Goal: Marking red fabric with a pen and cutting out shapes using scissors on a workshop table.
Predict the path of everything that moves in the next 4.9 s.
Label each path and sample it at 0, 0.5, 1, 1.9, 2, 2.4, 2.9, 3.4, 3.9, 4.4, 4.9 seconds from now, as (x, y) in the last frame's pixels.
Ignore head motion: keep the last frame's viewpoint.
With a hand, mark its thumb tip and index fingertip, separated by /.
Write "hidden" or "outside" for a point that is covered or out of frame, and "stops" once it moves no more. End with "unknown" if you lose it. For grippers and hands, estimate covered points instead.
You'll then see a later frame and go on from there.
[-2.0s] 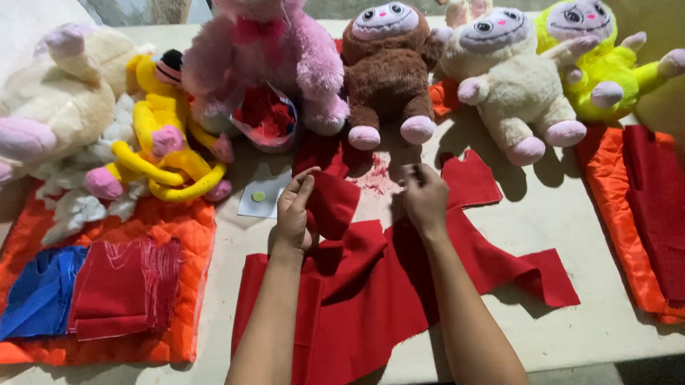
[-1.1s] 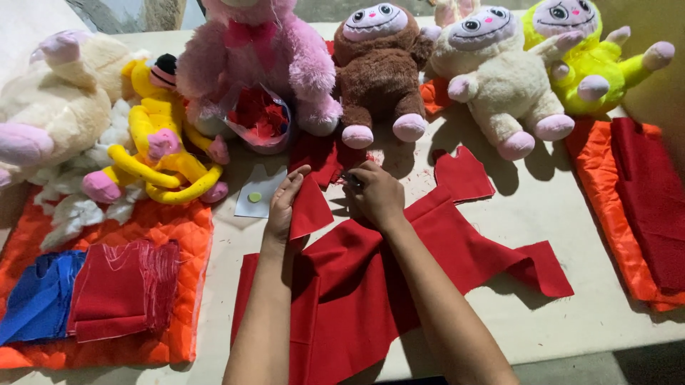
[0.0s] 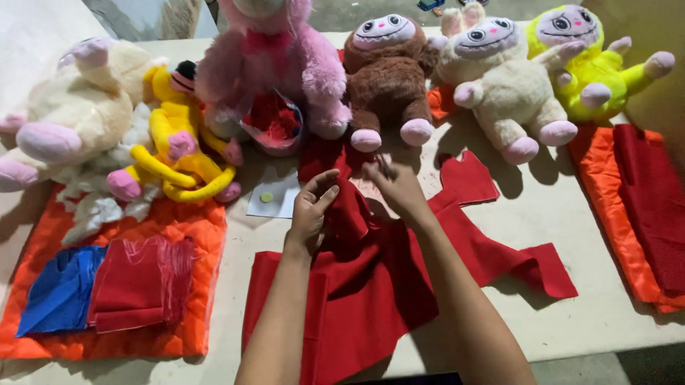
small red fabric piece with marked outline: (348, 212) (359, 216) (361, 209) (359, 192) (359, 192) (364, 202) (350, 187) (350, 195) (347, 186) (360, 192) (346, 181)
small black thread snips: (383, 167) (398, 186) (403, 182) (414, 183) (414, 183) (409, 185) (402, 182) (399, 191) (393, 193) (396, 189) (369, 202)
left hand: (338, 186)/(336, 171) (355, 198)/(347, 180) (343, 187)/(349, 184) (331, 186)/(335, 177) (331, 186)/(336, 175) (351, 194)/(350, 172) (351, 195)/(340, 168) (345, 192)/(328, 166) (333, 186)/(347, 180) (362, 198)/(354, 172) (353, 196)/(330, 162)
right hand: (360, 166)/(370, 184) (376, 188)/(379, 195) (392, 175)/(387, 197) (390, 185)/(391, 180) (391, 185)/(391, 180) (386, 186)/(386, 180) (389, 173)/(378, 190) (372, 195)/(374, 188) (368, 195)/(373, 203) (374, 188)/(381, 203) (371, 200)/(363, 200)

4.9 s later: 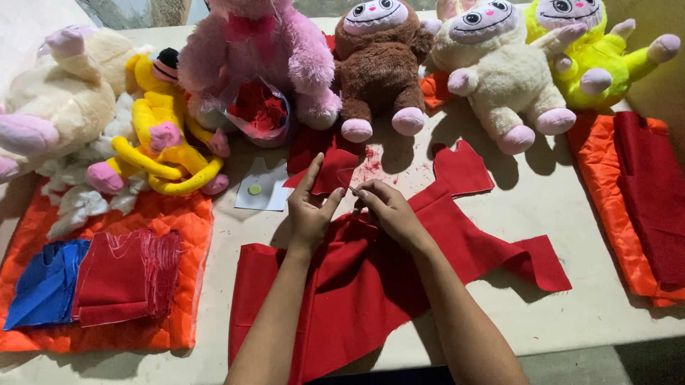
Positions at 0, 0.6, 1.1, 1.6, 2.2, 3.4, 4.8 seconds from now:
left hand: (340, 188)/(315, 152) (347, 195)/(321, 154) (346, 194)/(320, 151) (346, 194)/(320, 152) (345, 196)/(323, 152) (351, 194)/(329, 156) (347, 190)/(323, 156)

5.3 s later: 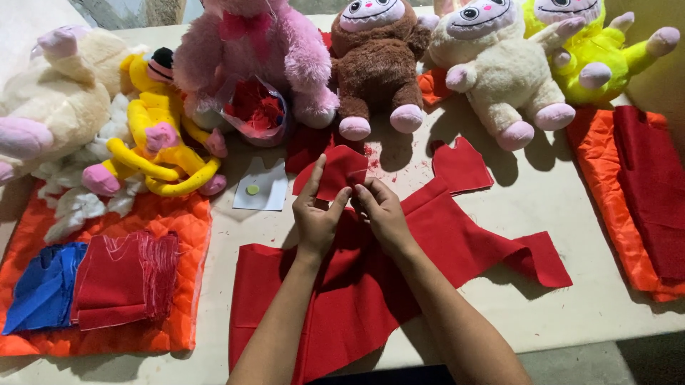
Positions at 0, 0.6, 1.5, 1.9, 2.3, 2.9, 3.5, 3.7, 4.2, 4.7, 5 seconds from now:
small red fabric piece with marked outline: (339, 172) (340, 174) (350, 190) (354, 189) (352, 184) (344, 181) (347, 186) stops
small black thread snips: (359, 189) (362, 186) (386, 182) (378, 182) (372, 175) (368, 185) (364, 198) stops
left hand: (348, 189)/(319, 154) (353, 191)/(322, 156) (341, 192)/(340, 162) (353, 197)/(345, 170) (350, 195)/(343, 168) (343, 190)/(335, 166) (351, 196)/(342, 169) stops
right hand: (359, 188)/(351, 189) (362, 185)/(354, 186) (364, 189)/(368, 181) (358, 185)/(361, 185) (362, 190)/(359, 194) (371, 191)/(361, 187) (367, 197)/(360, 207) stops

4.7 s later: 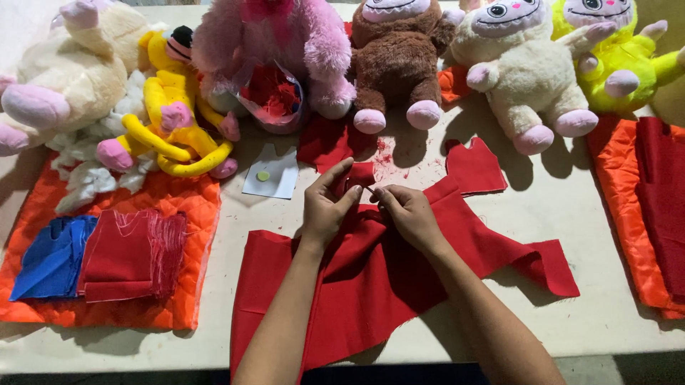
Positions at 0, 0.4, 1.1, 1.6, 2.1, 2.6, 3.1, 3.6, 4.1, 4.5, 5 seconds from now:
small red fabric piece with marked outline: (358, 178) (360, 179) (362, 178) (364, 180) (368, 181) (369, 183) (368, 186) (361, 178) (365, 176) (367, 189) (380, 209)
small black thread snips: (370, 190) (373, 192) (372, 193) (372, 194) (375, 197) (376, 198) (377, 195) (403, 175) (405, 174) (404, 179) (415, 169)
left hand: (362, 188)/(352, 159) (363, 192)/(354, 160) (365, 194)/(355, 160) (367, 194)/(358, 161) (372, 197)/(362, 161) (373, 200)/(365, 163) (377, 213)/(372, 171) (363, 199)/(354, 159) (324, 167)/(319, 150) (329, 109)/(330, 94) (375, 203)/(372, 189)
right hand: (379, 190)/(371, 200) (379, 191)/(373, 201) (378, 190)/(372, 202) (378, 190)/(372, 203) (377, 186)/(373, 204) (378, 189)/(373, 206) (383, 193)/(385, 210) (398, 182)/(390, 177) (405, 174)/(392, 189) (405, 175)/(401, 195) (408, 175)/(396, 174)

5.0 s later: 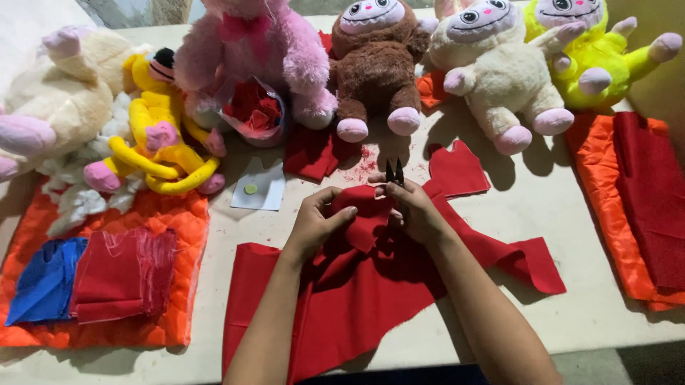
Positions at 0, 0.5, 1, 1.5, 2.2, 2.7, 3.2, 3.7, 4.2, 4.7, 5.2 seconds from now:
small red fabric piece with marked outline: (362, 216) (357, 232) (354, 238) (355, 240) (355, 240) (355, 239) (351, 232) (348, 225) (345, 229) stops
small black thread snips: (394, 175) (386, 184) (365, 194) (362, 197) (362, 198) (363, 193) (383, 190) (378, 189) (359, 195) (359, 198) (359, 201)
left hand: (357, 210)/(354, 197) (354, 206)/(354, 201) (354, 203)/(360, 202) (358, 205)/(364, 204) (355, 205)/(361, 202) (354, 203)/(361, 202) (353, 207)/(349, 191) (350, 208)/(348, 195) (349, 198)/(349, 194) stops
right hand: (387, 182)/(376, 181) (367, 192)/(364, 182) (370, 192)/(369, 209) (370, 192)/(365, 207) (369, 197)/(365, 202) (372, 190)/(364, 195) (362, 210)/(362, 194) (367, 196)/(363, 188) (366, 195)/(358, 199) stops

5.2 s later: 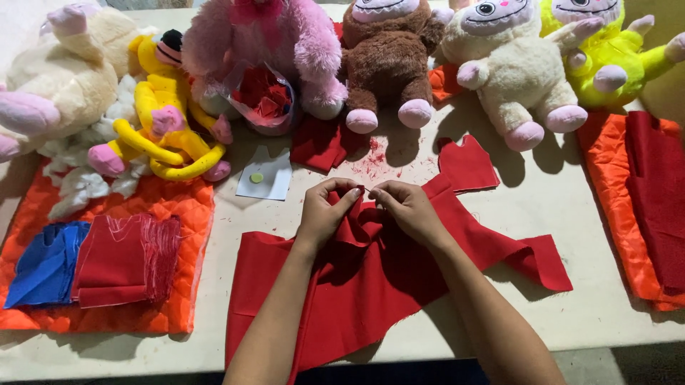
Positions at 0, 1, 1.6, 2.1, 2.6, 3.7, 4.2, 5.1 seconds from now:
small red fabric piece with marked outline: (354, 221) (355, 221) (363, 207) (385, 182) (466, 165) hidden hidden hidden
small black thread snips: (369, 192) (369, 190) (389, 182) (408, 172) (494, 156) (476, 152) (407, 180) (398, 186)
stack of red vest-shaped fabric cutouts: (467, 165) (467, 165) (467, 165) (467, 165) (467, 165) (455, 154) (369, 177) (367, 177)
left hand: (360, 190)/(359, 184) (362, 191)/(361, 185) (346, 182)/(347, 173) (334, 171)/(348, 186) (351, 177)/(359, 189) (363, 183)/(364, 186) (354, 185)/(354, 179) (361, 190)/(355, 175)
right hand: (375, 191)/(369, 196) (374, 190)/(367, 193) (377, 194)/(375, 187) (408, 175)/(403, 167) (485, 156)/(491, 146) (474, 166)/(478, 151) (390, 181)/(399, 156) (391, 193)/(384, 172)

